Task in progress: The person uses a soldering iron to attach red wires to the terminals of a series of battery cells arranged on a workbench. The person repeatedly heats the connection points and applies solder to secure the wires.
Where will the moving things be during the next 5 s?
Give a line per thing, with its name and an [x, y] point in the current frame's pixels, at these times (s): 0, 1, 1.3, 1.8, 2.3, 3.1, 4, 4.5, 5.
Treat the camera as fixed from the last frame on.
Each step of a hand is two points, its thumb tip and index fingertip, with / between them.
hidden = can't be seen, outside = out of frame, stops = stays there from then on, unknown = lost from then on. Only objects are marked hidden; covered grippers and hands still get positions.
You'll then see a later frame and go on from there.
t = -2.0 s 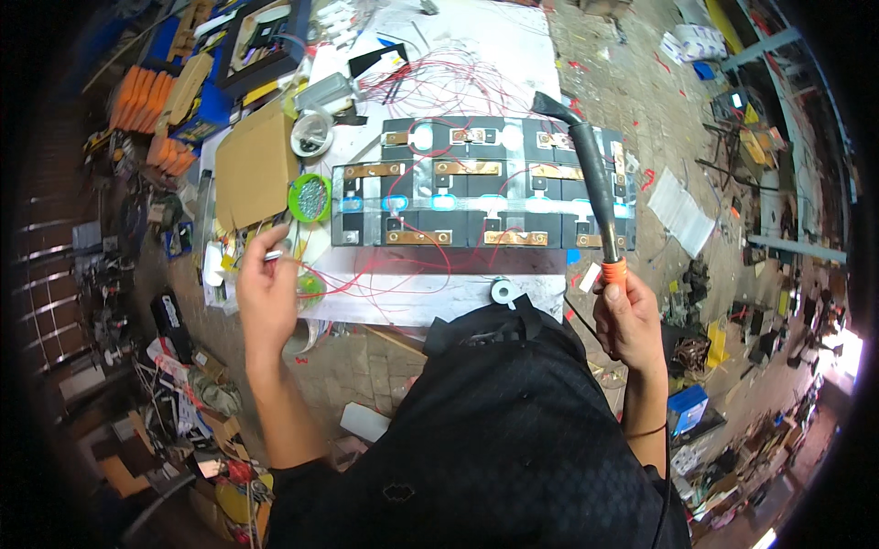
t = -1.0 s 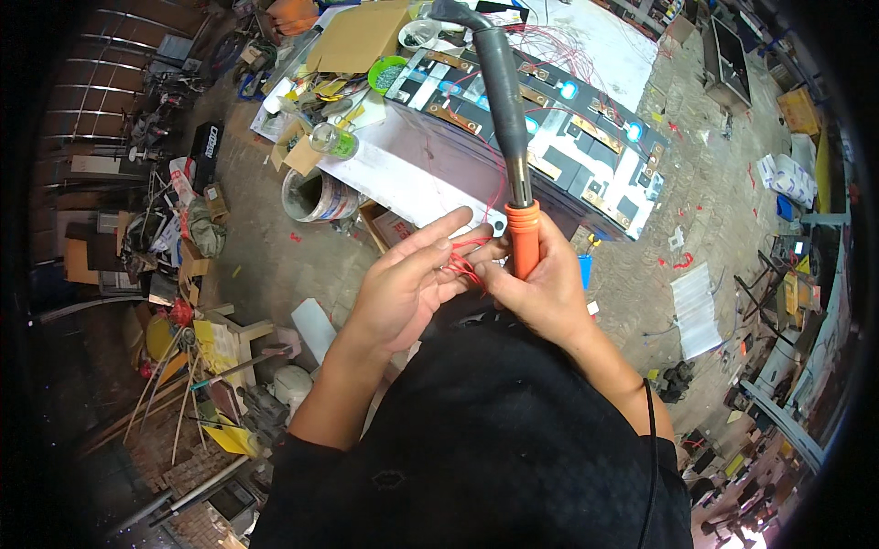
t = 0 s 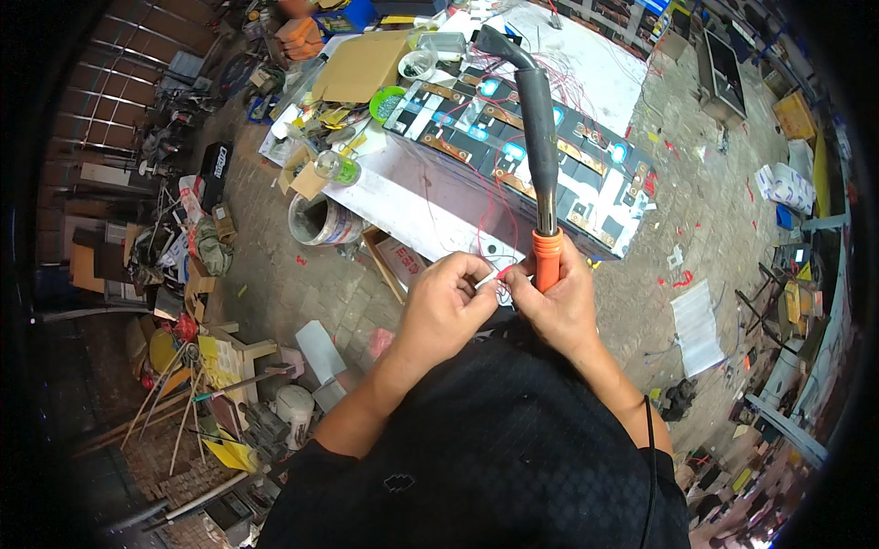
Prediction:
soldering iron with orange handle: [544, 172] [678, 205] [726, 234] [643, 198] [511, 157] [610, 181] [612, 196] [542, 159] [504, 149]
red wire harness with white connector: [497, 266] [388, 247] [391, 266] [431, 262] [421, 228] [421, 199] [423, 188] [424, 197] [419, 202]
left hand: [493, 286]/[489, 278] [290, 212]/[299, 222] [294, 239]/[295, 246] [403, 259]/[401, 255] [468, 273]/[479, 250] [466, 179]/[458, 144] [484, 211]/[485, 184] [446, 228]/[463, 198] [438, 238]/[450, 226]
right hand: [511, 275]/[526, 250] [610, 320]/[627, 295] [646, 324]/[666, 306] [580, 303]/[600, 282] [485, 264]/[501, 239] [539, 269]/[559, 261] [535, 273]/[560, 258] [490, 245]/[512, 227] [461, 232]/[482, 217]

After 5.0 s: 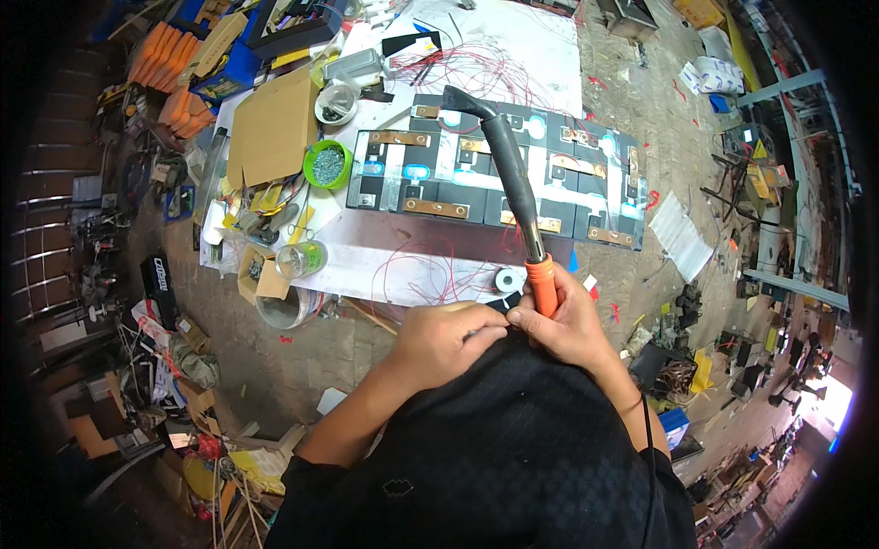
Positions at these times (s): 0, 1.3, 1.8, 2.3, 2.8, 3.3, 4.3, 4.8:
soldering iron with orange handle: [519, 199] [504, 255] stops
red wire harness with white connector: [433, 279] [391, 250] stops
left hand: [495, 328]/[502, 312] [423, 188]/[417, 188] [426, 189]/[419, 191] [426, 188]/[418, 190] [428, 186]/[420, 183] stops
right hand: [514, 311]/[523, 283] [529, 319]/[543, 331] stops

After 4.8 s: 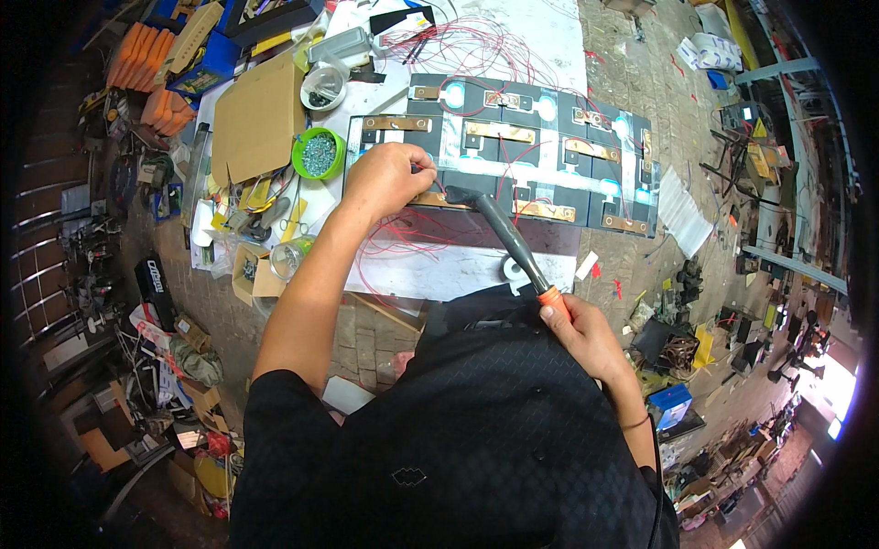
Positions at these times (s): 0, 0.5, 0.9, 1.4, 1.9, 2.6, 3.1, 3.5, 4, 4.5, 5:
soldering iron with orange handle: [512, 243] [528, 231] [547, 221] [576, 214] [585, 221] [609, 208] [553, 270] [589, 284] [544, 312] [598, 282] [710, 227]
red wire harness with white connector: [391, 247] [392, 248] [394, 247] [396, 243] [395, 244] [428, 318] [480, 408] [489, 447] [543, 420] [535, 407] [471, 419]
left hand: [432, 174]/[425, 171] [432, 175]/[425, 172] [433, 175]/[426, 172] [431, 175]/[424, 172] [421, 176]/[411, 153] [376, 325]/[375, 298] [413, 420]/[401, 409] [429, 482]/[417, 474] [532, 434]/[518, 429] [466, 409]/[455, 405] [277, 447]/[272, 448]
right hand: [544, 310]/[552, 321] [558, 305]/[557, 315] [570, 301]/[566, 312] [589, 297]/[578, 308] [598, 300]/[585, 310] [609, 313]/[606, 301] [574, 371]/[564, 336] [575, 402]/[572, 366] [548, 420]/[544, 381] [586, 396]/[586, 361] [665, 333]/[672, 304]

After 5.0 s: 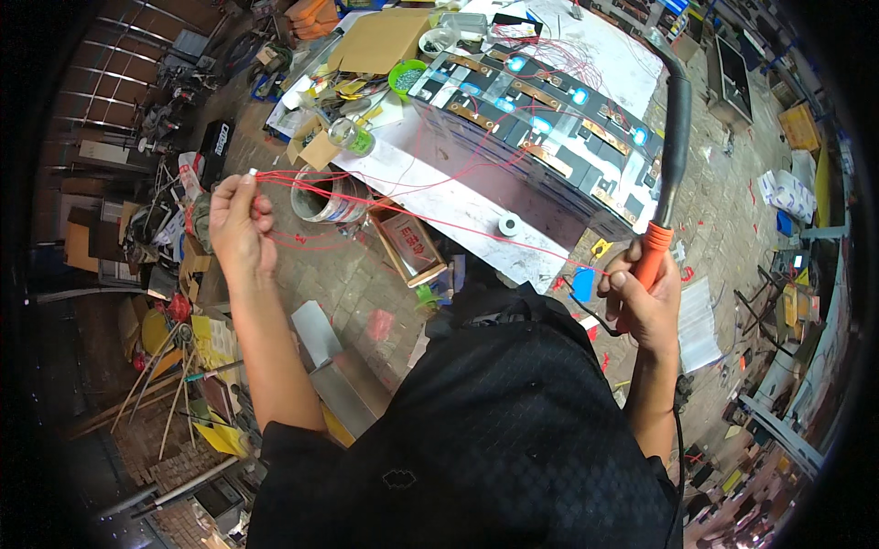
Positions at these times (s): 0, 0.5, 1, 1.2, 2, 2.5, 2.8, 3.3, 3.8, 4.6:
soldering iron with orange handle: [673, 167] [724, 208] [640, 154] [591, 137] [574, 121] [541, 113] [553, 110] [525, 105] [509, 109] [503, 111]
red wire harness with white connector: [391, 206] [389, 206] [493, 294] [526, 231] [454, 186] [444, 155] [426, 130] [387, 125] [391, 118] [392, 116]
left hand: [245, 177]/[240, 179] [239, 161]/[234, 162] [506, 258]/[503, 229] [538, 268]/[545, 251] [431, 189]/[430, 191] [490, 198]/[502, 185] [450, 162]/[453, 162] [430, 71]/[430, 75] [439, 64]/[437, 68] [446, 70]/[445, 72]
right hand: [614, 273]/[630, 252] [662, 299]/[676, 281] [585, 263]/[603, 242] [558, 250]/[574, 228] [543, 214]/[557, 198] [508, 196]/[529, 184] [508, 185]/[529, 174] [516, 159]/[520, 173] [513, 146]/[512, 172] [502, 147]/[503, 168]

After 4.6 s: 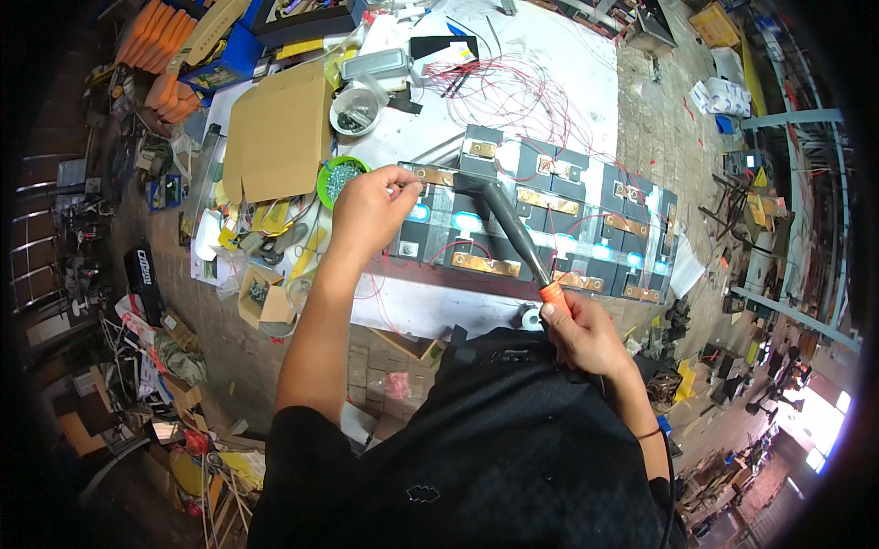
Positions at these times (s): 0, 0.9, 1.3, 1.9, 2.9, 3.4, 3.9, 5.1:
soldering iron with orange handle: [519, 240] [517, 236] [515, 235] [514, 233] [513, 233] [513, 233] [515, 234] [553, 218]
left hand: [414, 189]/[409, 185] [420, 178]/[417, 175] [419, 177]/[416, 174] [422, 173]/[418, 168] [429, 165]/[429, 164] stops
right hand: [545, 307]/[548, 323] [541, 299]/[548, 313] [536, 300]/[546, 310] [537, 298]/[547, 307] [538, 299]/[546, 310] [537, 297]/[547, 310] [540, 298]/[546, 313] [571, 292]/[564, 300]

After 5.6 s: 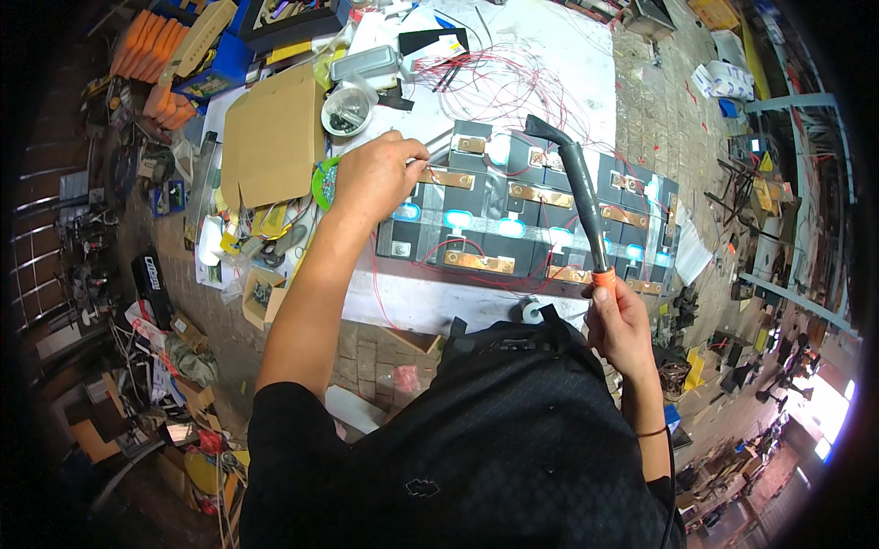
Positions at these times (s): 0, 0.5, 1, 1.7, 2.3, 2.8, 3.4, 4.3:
soldering iron with orange handle: [588, 211] [602, 219] [612, 226] [630, 240] [642, 246] [668, 249] [676, 252] [692, 261]
left hand: [422, 164]/[422, 161] [423, 164]/[421, 155] [419, 156]/[414, 157] [442, 160]/[427, 154] [444, 164]/[425, 163] [435, 157]/[427, 155] [432, 163]/[426, 159] [425, 161]/[426, 155]
right hand: [599, 287]/[588, 294] [611, 298]/[597, 303] [617, 305]/[602, 312] [629, 318]/[612, 323] [638, 322]/[621, 326] [656, 321]/[636, 323] [662, 326]/[643, 328] [675, 328]/[656, 329]

